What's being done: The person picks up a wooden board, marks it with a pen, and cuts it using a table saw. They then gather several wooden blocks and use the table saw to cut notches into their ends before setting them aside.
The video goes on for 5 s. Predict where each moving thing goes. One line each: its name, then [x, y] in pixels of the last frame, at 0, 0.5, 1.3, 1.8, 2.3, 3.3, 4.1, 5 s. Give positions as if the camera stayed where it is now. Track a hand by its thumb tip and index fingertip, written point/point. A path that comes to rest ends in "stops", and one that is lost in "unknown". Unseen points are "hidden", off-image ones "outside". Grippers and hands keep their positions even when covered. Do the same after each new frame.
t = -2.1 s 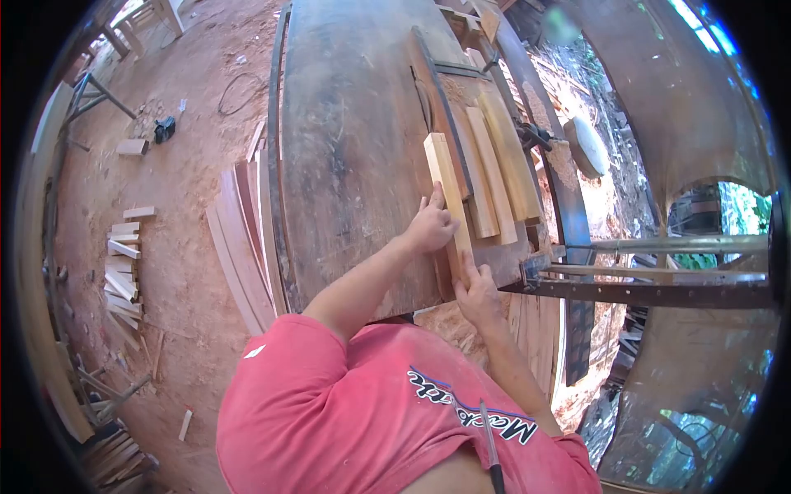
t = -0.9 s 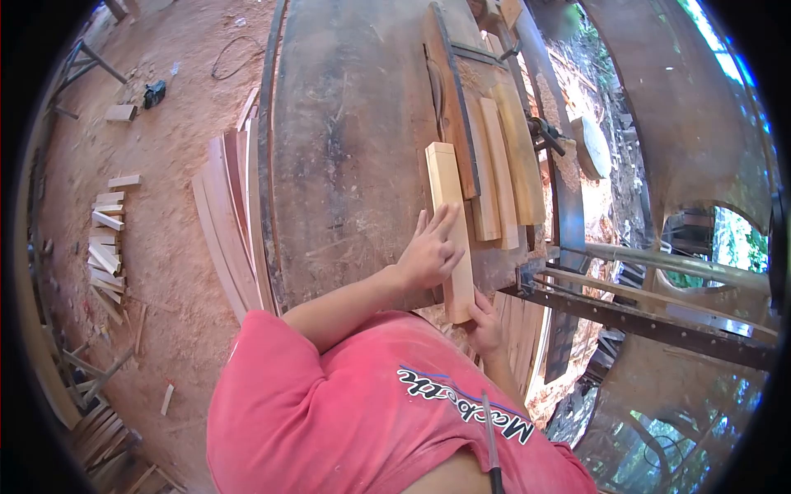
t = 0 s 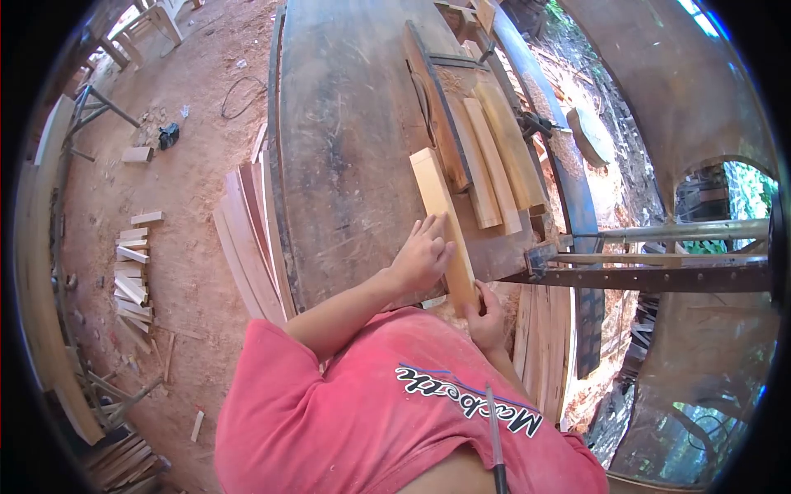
pale wooden block: [445, 230] [437, 222] [397, 270] [399, 256] [391, 256] [434, 298] [462, 350] [454, 367]
left hand: [453, 251]/[438, 252] [453, 266]/[424, 275] [407, 312]/[425, 313] [417, 314]/[414, 306] [420, 310]/[415, 309] [397, 373]/[400, 363] [454, 372]/[439, 364] [386, 356]/[369, 353]
right hand: [466, 303]/[474, 283] [453, 313]/[452, 299] [488, 260]/[484, 255] [482, 257]/[481, 252] [483, 255]/[482, 252] [422, 361]/[421, 337] [467, 352]/[461, 350] [454, 370]/[449, 371]

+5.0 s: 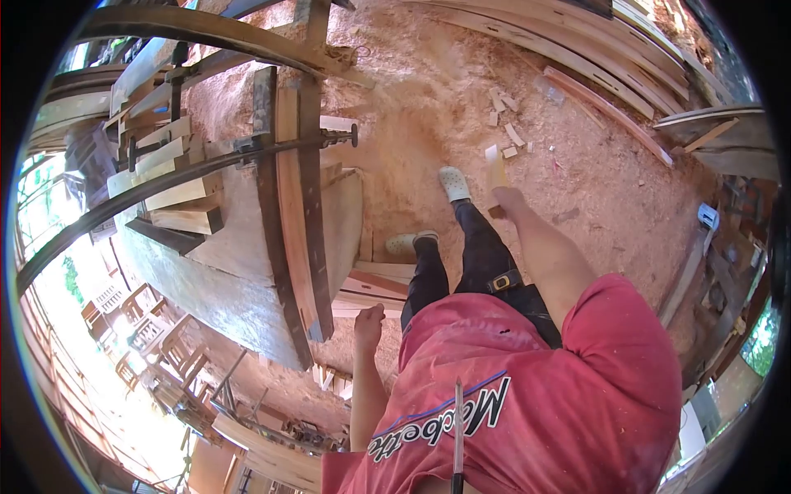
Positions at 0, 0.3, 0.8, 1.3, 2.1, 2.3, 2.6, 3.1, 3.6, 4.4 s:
pale wooden block: [497, 177] [492, 159] [444, 141] stops
pale wooden block: [183, 219] [183, 219] [183, 219] [183, 219] [193, 267] [197, 285] [207, 264] [194, 257] stops
left hand: [380, 305]/[379, 309] [376, 310]/[379, 314] [357, 304]/[358, 302] [266, 321]/[289, 319] [230, 313]/[240, 298] [201, 297]/[207, 279] [209, 260]/[232, 257] [206, 250]/[220, 240] [202, 249]/[213, 237] [199, 249]/[211, 237]
right hand: [491, 189]/[493, 192] [493, 173]/[492, 175] [460, 206]/[468, 207] [229, 257]/[225, 236] [259, 285]/[254, 264] [240, 304]/[231, 276] [256, 284]/[241, 247] [245, 272]/[214, 255] [241, 266]/[211, 249] [238, 265]/[208, 248]

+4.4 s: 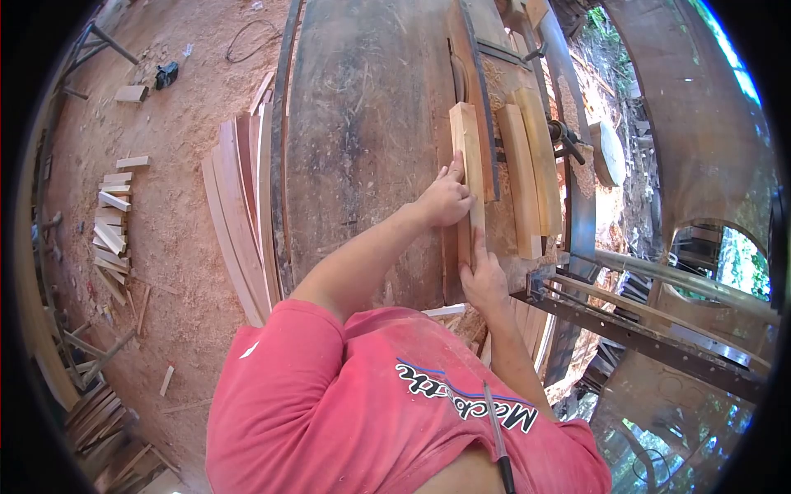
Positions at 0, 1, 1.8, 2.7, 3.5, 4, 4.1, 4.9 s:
pale wooden block: [470, 185] [470, 177] [478, 173] [505, 118] [497, 77] [498, 64] [502, 64] [475, 224]
left hand: [473, 198]/[464, 197] [473, 197]/[464, 199] [475, 193]/[458, 198] [502, 143]/[482, 151] [502, 117]/[486, 130] [498, 113]/[483, 122] [498, 113]/[484, 122] [460, 239]/[449, 235]
right hand: [464, 265]/[482, 227] [465, 263]/[483, 226] [486, 258]/[501, 225] [572, 163]/[571, 151] [590, 93]/[588, 95] [579, 54]/[576, 64] [576, 48]/[572, 59] [470, 302]/[484, 290]

